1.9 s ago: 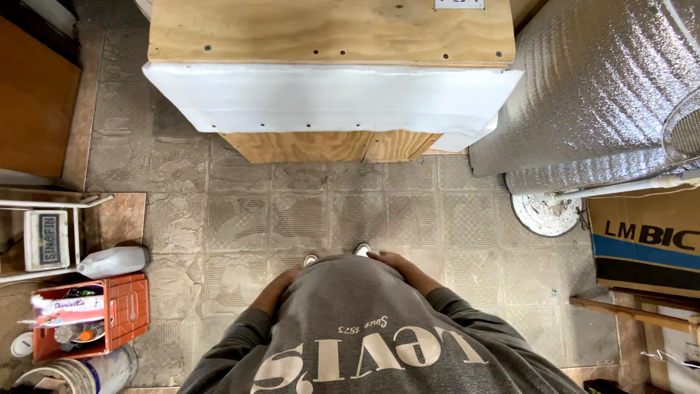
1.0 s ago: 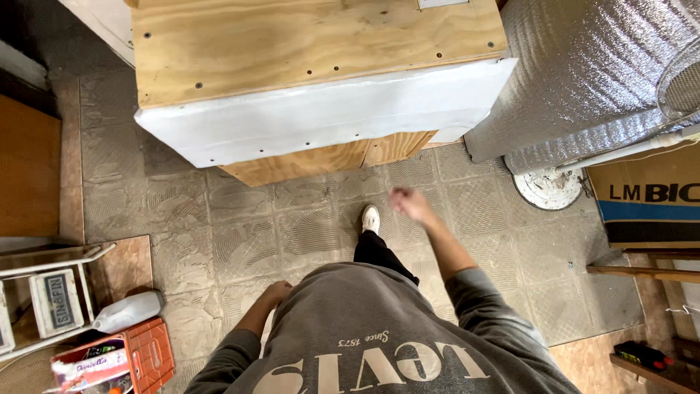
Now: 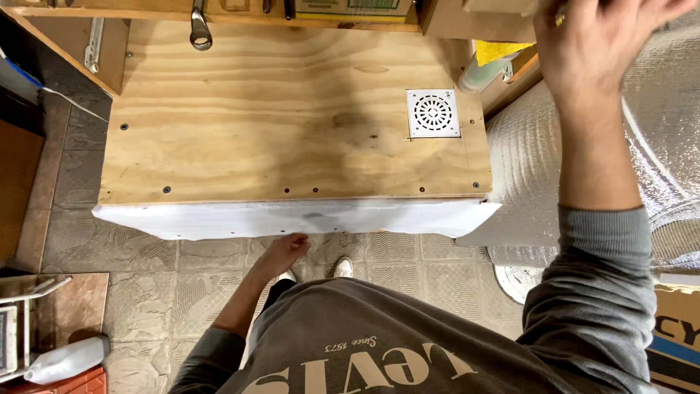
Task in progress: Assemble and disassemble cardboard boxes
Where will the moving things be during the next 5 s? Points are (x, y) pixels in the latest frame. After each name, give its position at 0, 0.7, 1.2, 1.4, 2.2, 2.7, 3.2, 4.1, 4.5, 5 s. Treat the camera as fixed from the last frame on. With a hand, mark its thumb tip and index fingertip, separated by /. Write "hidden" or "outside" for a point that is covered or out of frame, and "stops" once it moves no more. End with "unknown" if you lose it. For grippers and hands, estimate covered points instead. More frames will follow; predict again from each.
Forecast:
small cardboard box with green print: (525, 9) (339, 158) (321, 143) (322, 145) (325, 146) (325, 145) (320, 140) (327, 147) (323, 149) (287, 148)
left hand: (310, 241)/(308, 237) (292, 169)/(287, 140) (326, 167)/(298, 129) (332, 167)/(297, 119) (268, 130)/(273, 139) (255, 148)/(270, 130) (345, 170)/(303, 122) (333, 148)/(290, 118) (276, 150)/(271, 152) (213, 162)/(237, 156)
right hand: outside (331, 228)/(326, 219) (332, 163)/(352, 133) (332, 150)/(354, 106) (380, 130)/(378, 140) (395, 155)/(389, 134) (326, 142)/(363, 119) (350, 134)/(358, 141) (368, 154)/(378, 147) (272, 215)/(284, 189)

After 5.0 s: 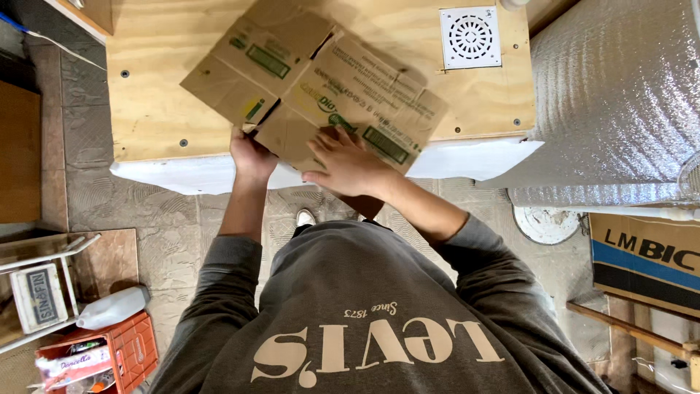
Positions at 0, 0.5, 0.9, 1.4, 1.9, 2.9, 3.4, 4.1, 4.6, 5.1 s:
small cardboard box with green print: (315, 96) (297, 90) (294, 29) (271, 15) (222, 22) (269, 5) stops
larger cardboard box with black print: hidden hidden hidden hidden hidden hidden hidden outside (409, 101) (358, 115)
left hand: (233, 117)/(257, 109) (268, 127)/(272, 128) (273, 87)/(281, 91) (214, 103)/(222, 111) (184, 131)/(202, 137) (318, 123)/(304, 92) (341, 142)/(327, 108) (337, 158)/(332, 134) (371, 120)/(349, 87) (360, 142)/(332, 86)
right hand: (306, 175)/(314, 144) (395, 161)/(401, 162) (392, 176)/(390, 176) (395, 164)/(391, 163) (367, 153)/(361, 155) (358, 136)/(368, 101) unknown

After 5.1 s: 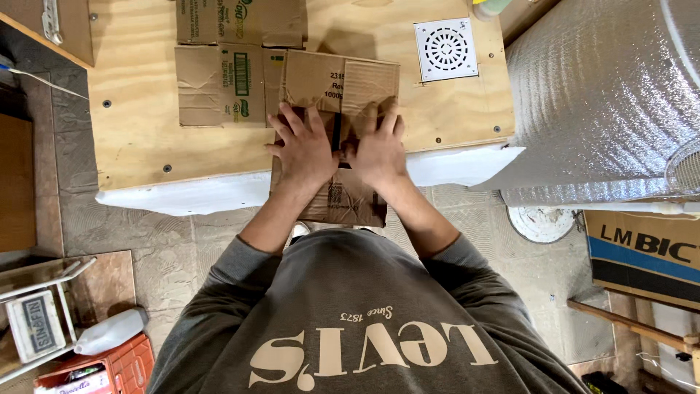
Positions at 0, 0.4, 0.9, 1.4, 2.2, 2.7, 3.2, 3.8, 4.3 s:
larger cardboard box with black print: (337, 137) (336, 134) (338, 138) (332, 128) (332, 124) (316, 128) (302, 138) (284, 124) (301, 126)
left hand: (340, 162)/(309, 110) (326, 146)/(292, 92) (238, 115)/(256, 119) (172, 135)/(236, 98) (349, 164)/(287, 107) (323, 140)/(265, 90) (186, 132)/(188, 135) (162, 188)/(193, 168) (228, 177)/(225, 170)
right hand: (348, 149)/(373, 114) (347, 146)/(377, 91) (426, 119)/(403, 112) (490, 154)/(437, 126) (326, 132)/(379, 66) (339, 128)/(370, 63) (408, 130)/(405, 123) (320, 198)/(295, 184) (359, 208)/(342, 193)

